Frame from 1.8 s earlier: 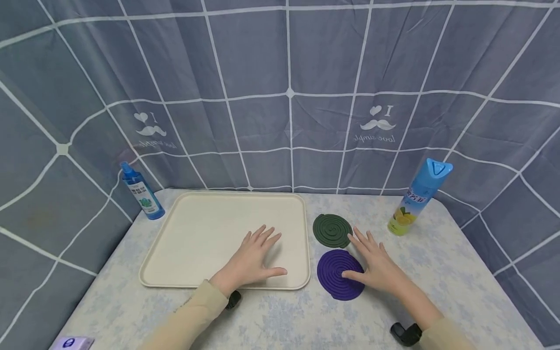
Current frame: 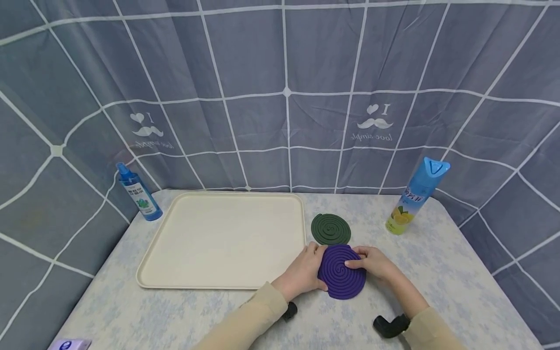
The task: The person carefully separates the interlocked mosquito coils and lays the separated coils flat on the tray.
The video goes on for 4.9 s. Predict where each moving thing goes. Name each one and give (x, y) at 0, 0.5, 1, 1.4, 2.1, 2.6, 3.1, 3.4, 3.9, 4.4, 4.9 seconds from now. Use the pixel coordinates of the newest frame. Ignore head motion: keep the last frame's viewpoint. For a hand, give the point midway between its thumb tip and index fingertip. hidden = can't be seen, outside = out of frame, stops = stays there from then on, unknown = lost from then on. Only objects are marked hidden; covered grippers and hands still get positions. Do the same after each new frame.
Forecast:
purple spiral mosquito coil: (342, 270) (321, 251) (301, 239) (300, 244) (296, 249) (296, 250) (296, 249) (295, 249) (291, 248) (296, 262) (293, 250)
purple spiral mosquito coil: (342, 270) (321, 251) (301, 239) (300, 244) (296, 249) (296, 250) (296, 249) (296, 249) (293, 248) (299, 262) (296, 251)
left hand: (326, 268) (314, 241) (298, 233) (297, 235) (294, 241) (296, 242) (295, 242) (293, 239) (289, 241) (297, 253) (289, 242)
right hand: (343, 261) (327, 241) (309, 236) (314, 225) (311, 236) (313, 239) (313, 239) (314, 240) (308, 248) (303, 248) (305, 240)

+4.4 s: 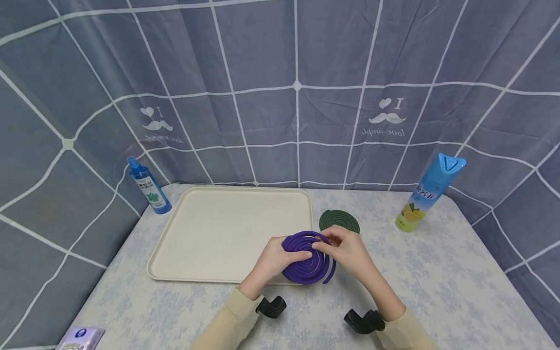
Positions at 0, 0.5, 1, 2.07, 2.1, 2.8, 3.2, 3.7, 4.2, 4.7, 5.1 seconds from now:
purple spiral mosquito coil: (305, 258) (302, 245) (299, 247) (302, 249) (301, 248) (297, 242) (297, 262) (296, 270) (296, 268) (297, 257) (297, 264)
purple spiral mosquito coil: (309, 258) (306, 246) (303, 249) (305, 251) (304, 250) (301, 242) (301, 259) (299, 268) (298, 268) (298, 256) (298, 263)
left hand: (306, 248) (299, 237) (298, 240) (299, 241) (299, 240) (292, 234) (293, 233) (298, 245) (295, 246) (285, 234) (286, 237)
right hand: (312, 244) (315, 236) (314, 242) (310, 235) (310, 235) (310, 244) (309, 253) (303, 258) (302, 256) (311, 244) (310, 247)

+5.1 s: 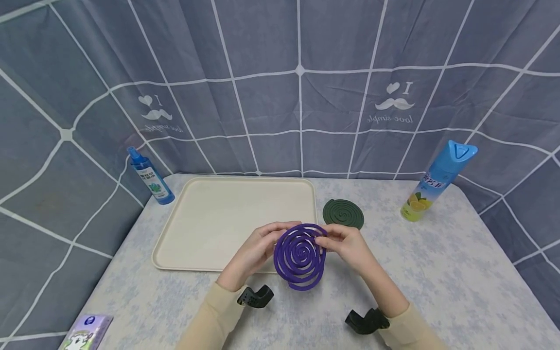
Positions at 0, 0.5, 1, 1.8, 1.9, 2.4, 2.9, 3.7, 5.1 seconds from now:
purple spiral mosquito coil: (300, 256) (307, 242) (306, 255) (302, 276) (302, 276) (306, 276) (307, 275) (308, 277) (312, 276)
purple spiral mosquito coil: (301, 255) (313, 244) (314, 258) (309, 278) (309, 277) (312, 278) stops
left hand: (289, 229) (293, 236) (296, 245) (300, 266) (302, 269) (294, 279) (293, 273) (295, 267) (295, 268)
right hand: (313, 239) (321, 236) (317, 248) (318, 265) (314, 270) (313, 278) (316, 276) (311, 273) (309, 271)

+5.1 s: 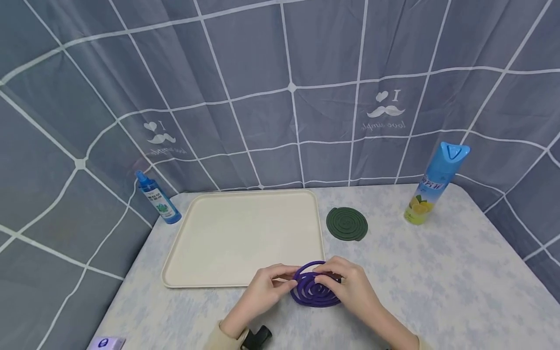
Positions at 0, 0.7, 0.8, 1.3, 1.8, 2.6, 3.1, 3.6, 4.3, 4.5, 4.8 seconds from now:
purple spiral mosquito coil: (315, 284) (315, 283) (315, 284) (313, 282) (313, 284) (315, 287) (316, 281) (308, 268) (307, 264) (307, 262) (309, 260)
purple spiral mosquito coil: (317, 289) (316, 288) (317, 287) (315, 288) (316, 286) (321, 288) (323, 284) (313, 272) (312, 267) (312, 266) (311, 263)
left hand: (298, 277) (299, 272) (300, 271) (298, 269) (298, 272) (303, 287) (300, 283) (290, 271) (290, 268) (294, 266) (296, 265)
right hand: (312, 278) (312, 277) (311, 278) (310, 279) (316, 278) (325, 281) (329, 274) (327, 278) (328, 268) (324, 274) (315, 281)

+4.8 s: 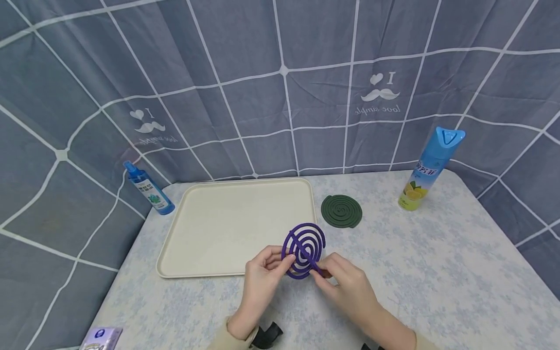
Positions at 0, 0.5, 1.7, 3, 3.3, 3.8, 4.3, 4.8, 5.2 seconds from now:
purple spiral mosquito coil: (304, 251) (302, 250) (301, 260) (300, 264) (302, 266) (303, 271) (303, 271) (303, 265) (302, 261)
purple spiral mosquito coil: (306, 254) (305, 251) (302, 266) (302, 268) (304, 270) (307, 275) (306, 276) (306, 271) (306, 267)
left hand: (291, 256) (283, 252) (280, 251) (285, 252) (293, 254) (297, 255) (299, 256) (291, 251) (288, 248)
right hand: (310, 272) (298, 280) (319, 247) (317, 255) (313, 256) (313, 264) (316, 270) (313, 259) (312, 255)

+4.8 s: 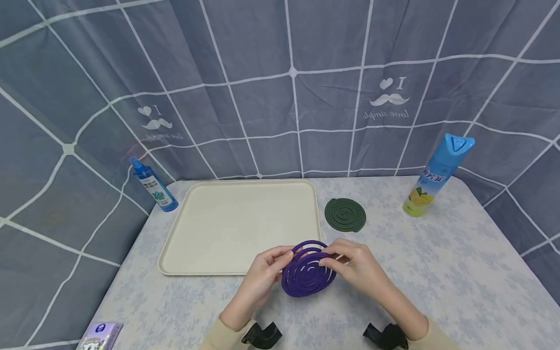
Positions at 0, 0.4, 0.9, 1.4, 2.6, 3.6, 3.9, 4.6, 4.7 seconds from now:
purple spiral mosquito coil: (306, 267) (305, 264) (302, 252) (295, 244) (253, 250) (250, 247) stops
purple spiral mosquito coil: (309, 273) (309, 269) (309, 257) (314, 244) (309, 236) (299, 246) (296, 247) stops
left hand: (294, 253) (291, 249) (280, 241) (270, 243) (229, 240) (249, 250) (248, 249) (243, 252) (243, 252)
right hand: (317, 262) (315, 258) (322, 247) (328, 239) (321, 237) (307, 240) (303, 241) (299, 252) (299, 252)

